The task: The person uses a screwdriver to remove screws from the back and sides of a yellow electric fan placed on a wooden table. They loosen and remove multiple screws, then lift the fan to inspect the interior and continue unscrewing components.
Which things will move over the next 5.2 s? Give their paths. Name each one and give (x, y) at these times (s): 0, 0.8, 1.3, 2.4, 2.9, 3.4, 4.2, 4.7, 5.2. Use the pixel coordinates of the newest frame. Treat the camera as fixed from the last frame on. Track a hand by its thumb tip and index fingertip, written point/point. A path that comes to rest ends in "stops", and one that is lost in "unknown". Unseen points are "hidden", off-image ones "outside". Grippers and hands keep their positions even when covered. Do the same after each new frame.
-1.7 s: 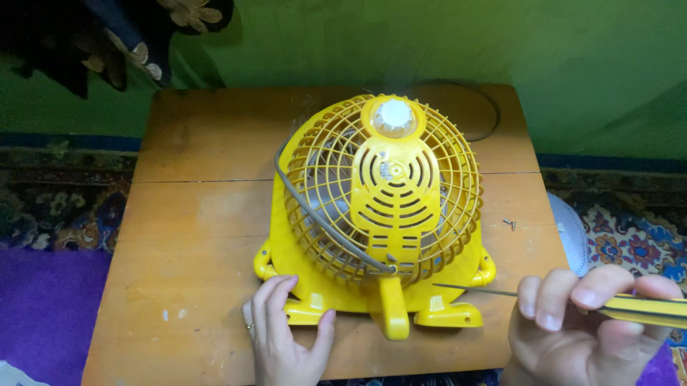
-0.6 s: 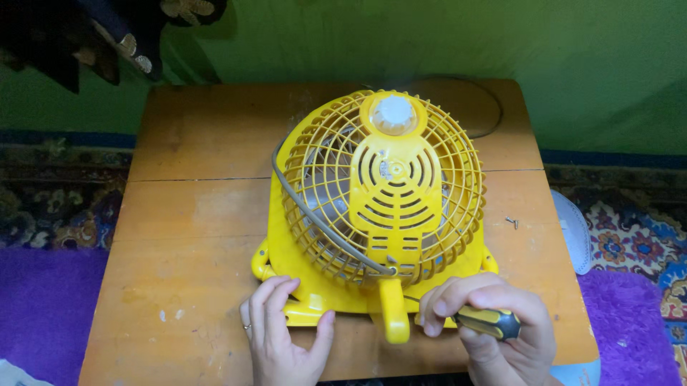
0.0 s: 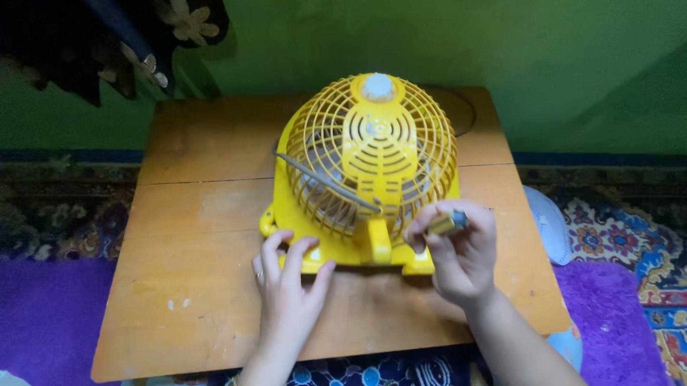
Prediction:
yellow electric fan: (365, 177) (376, 165) (376, 165) (372, 158) (374, 164) stops
yellow and black screwdriver: (435, 228) (418, 213) (420, 197) (416, 213) (403, 223) (399, 226) (401, 228) (400, 228) (404, 224)
left hand: (330, 268)/(312, 244) (380, 208)/(389, 194) (424, 160)/(443, 149) (425, 236)/(431, 218) (414, 217)/(426, 206) (419, 220)/(428, 203) (420, 224)/(435, 178) (415, 226)/(427, 206) (419, 226)/(424, 196)
right hand: (435, 238)/(445, 210) (420, 216)/(417, 187) (429, 234)/(433, 221) (419, 202)/(450, 194) (420, 201)/(425, 185) (415, 202)/(441, 185) (406, 246)/(406, 213) (432, 222)/(424, 210) (409, 203)/(425, 180)

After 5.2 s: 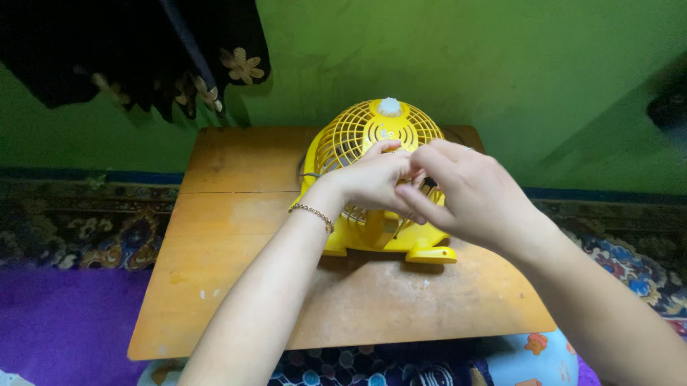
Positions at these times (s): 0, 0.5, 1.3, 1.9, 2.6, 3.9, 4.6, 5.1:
yellow electric fan: (378, 178) (377, 177) (377, 177) (378, 176) (377, 177) (378, 180) (373, 177) (362, 170)
yellow and black screwdriver: (405, 217) (402, 219) (403, 218) (406, 214) (417, 211) (471, 178) (470, 178) (472, 163)
gray power cord with plug: (307, 174) (307, 174) (307, 174) (307, 174) (307, 174) (307, 174) (335, 164) (310, 171)
left hand: (417, 223)/(421, 201) (416, 217)/(419, 207) (413, 219)/(419, 208) (418, 218)/(425, 196) (420, 216)/(433, 185) (265, 194)/(265, 192) (310, 143)/(324, 151) (288, 127)/(306, 140)
right hand: (408, 192)/(419, 174) (417, 205)/(414, 199) (430, 205)/(419, 203) (418, 193)/(424, 183) (436, 197)/(434, 180) (469, 187)/(475, 178) (469, 185)/(472, 179) (476, 174)/(481, 168)

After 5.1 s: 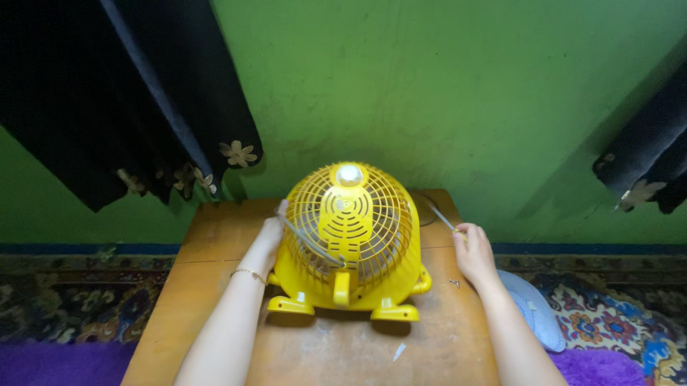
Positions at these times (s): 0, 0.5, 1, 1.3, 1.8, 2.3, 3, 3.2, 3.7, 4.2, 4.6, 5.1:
yellow electric fan: (347, 236) (303, 228) (296, 204) (328, 280) (316, 248) (225, 218) (215, 215) (225, 216) (263, 230) stops
yellow and black screwdriver: (449, 225) (428, 231) (441, 243) stops
gray power cord with plug: (304, 238) (249, 282) (218, 248) (318, 295) (457, 319) (457, 319) (457, 319) (457, 319) (457, 319) (457, 319) (504, 360) (378, 271)
left hand: (284, 201)/(301, 211) (213, 218)/(244, 215) (233, 218)/(220, 197) (329, 309)/(308, 262) (274, 263)/(248, 227) (140, 258)/(159, 243) (132, 261)/(145, 242) (144, 264)/(163, 250) (182, 267)/(198, 244) (213, 277)/(175, 257) outside/(515, 385) (379, 290)/(377, 283)
right hand: (457, 234)/(461, 229) (438, 242)/(442, 235) (415, 212)/(385, 212) (402, 241)/(381, 236) (392, 254)/(380, 249) (368, 270)/(359, 268) (302, 295)/(306, 292) (318, 297)/(324, 293) (368, 291)/(377, 293) (365, 288)/(377, 291) (363, 289)/(374, 292) (431, 296)/(426, 296)

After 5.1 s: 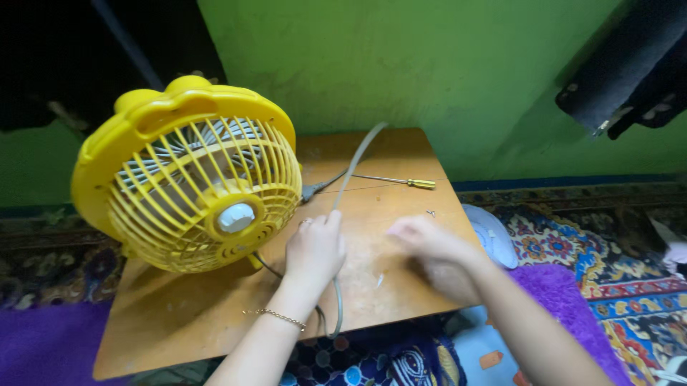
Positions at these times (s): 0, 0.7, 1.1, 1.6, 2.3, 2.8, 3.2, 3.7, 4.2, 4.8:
yellow electric fan: (190, 177) (190, 177) (190, 177) (190, 177) (190, 177) (190, 177) (190, 177) (190, 177) (206, 178) (144, 143)
yellow and black screwdriver: (401, 181) (401, 181) (401, 181) (401, 181) (401, 181) (401, 181) (403, 181) (403, 178) (305, 198) (369, 239)
gray power cord with plug: (336, 214) (333, 213) (277, 224) stops
small metal screw: hidden (439, 212) (445, 214) (445, 211) (438, 211) (434, 208) (418, 226) stops
left hand: (337, 234)/(335, 226) (340, 238)/(339, 233) (341, 237)/(339, 230) (344, 234)/(337, 221) (344, 237)/(338, 223) (345, 236)/(342, 219) (348, 239)/(335, 206) (298, 244)/(306, 234) (135, 134)/(121, 102) (31, 160)/(44, 155)
right hand: (392, 235)/(387, 235) (440, 216)/(443, 212) (449, 208)/(447, 210) (452, 205)/(446, 206) (445, 208)/(448, 206) (441, 212)/(444, 209) (425, 188)/(428, 177) (420, 181)/(424, 172) (356, 211)/(362, 193) (417, 205)/(398, 209)

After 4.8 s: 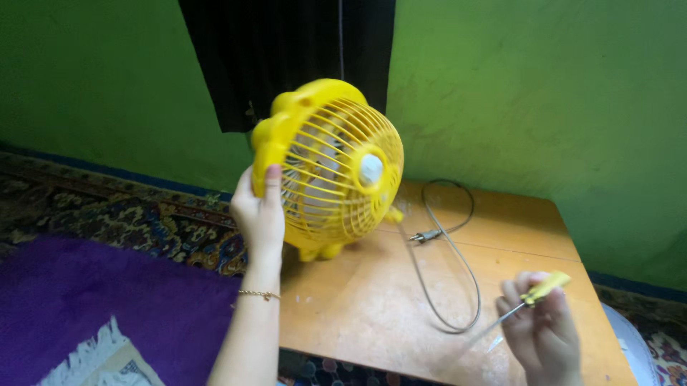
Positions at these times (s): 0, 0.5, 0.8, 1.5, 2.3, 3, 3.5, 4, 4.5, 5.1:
yellow electric fan: (328, 169) (344, 225) (368, 252) (363, 265) (357, 262) (367, 276) (367, 279) (368, 278) (380, 274) (381, 274)
yellow and black screwdriver: (517, 308) (460, 325) (465, 322) (465, 338) (478, 334) (449, 345) (436, 333) (434, 333) (443, 327) (445, 324)
left hand: (276, 166)/(272, 163) (283, 253)/(295, 244) (316, 289)/(324, 280) (353, 338)/(362, 337) (367, 236)/(362, 211) (379, 276)/(385, 252) (378, 280)/(385, 254) (380, 281)/(386, 255) (392, 276)/(398, 252) (391, 277)/(397, 251)
right hand: (562, 290)/(538, 288) (466, 290)/(453, 301) (469, 285)/(458, 296) (472, 315)/(461, 321) (530, 328)/(507, 321) (489, 371)/(481, 345) (459, 351)/(454, 331) (453, 352)/(446, 332) (465, 344)/(461, 322) (464, 343)/(460, 325)

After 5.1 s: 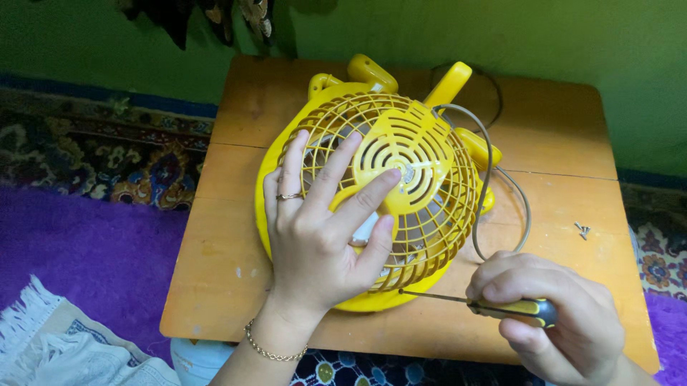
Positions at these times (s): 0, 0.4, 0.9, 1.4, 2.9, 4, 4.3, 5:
yellow and black screwdriver: (480, 305) (465, 295) (427, 270) hidden (424, 278) (423, 273) (423, 272) hidden
left hand: (387, 219)/(396, 177) (386, 218)/(397, 179) (402, 220)/(422, 206) (414, 285)/(424, 271) (425, 294)/(435, 261) (420, 283)/(435, 256) (417, 282)/(439, 245) (420, 289)/(427, 258)
right hand: (507, 325)/(497, 289) (473, 314)/(480, 278) (452, 271)/(464, 249) (450, 315)/(444, 292) (453, 297)/(461, 261) (471, 321)/(436, 291) (426, 306)/(418, 268) (453, 320)/(442, 312)

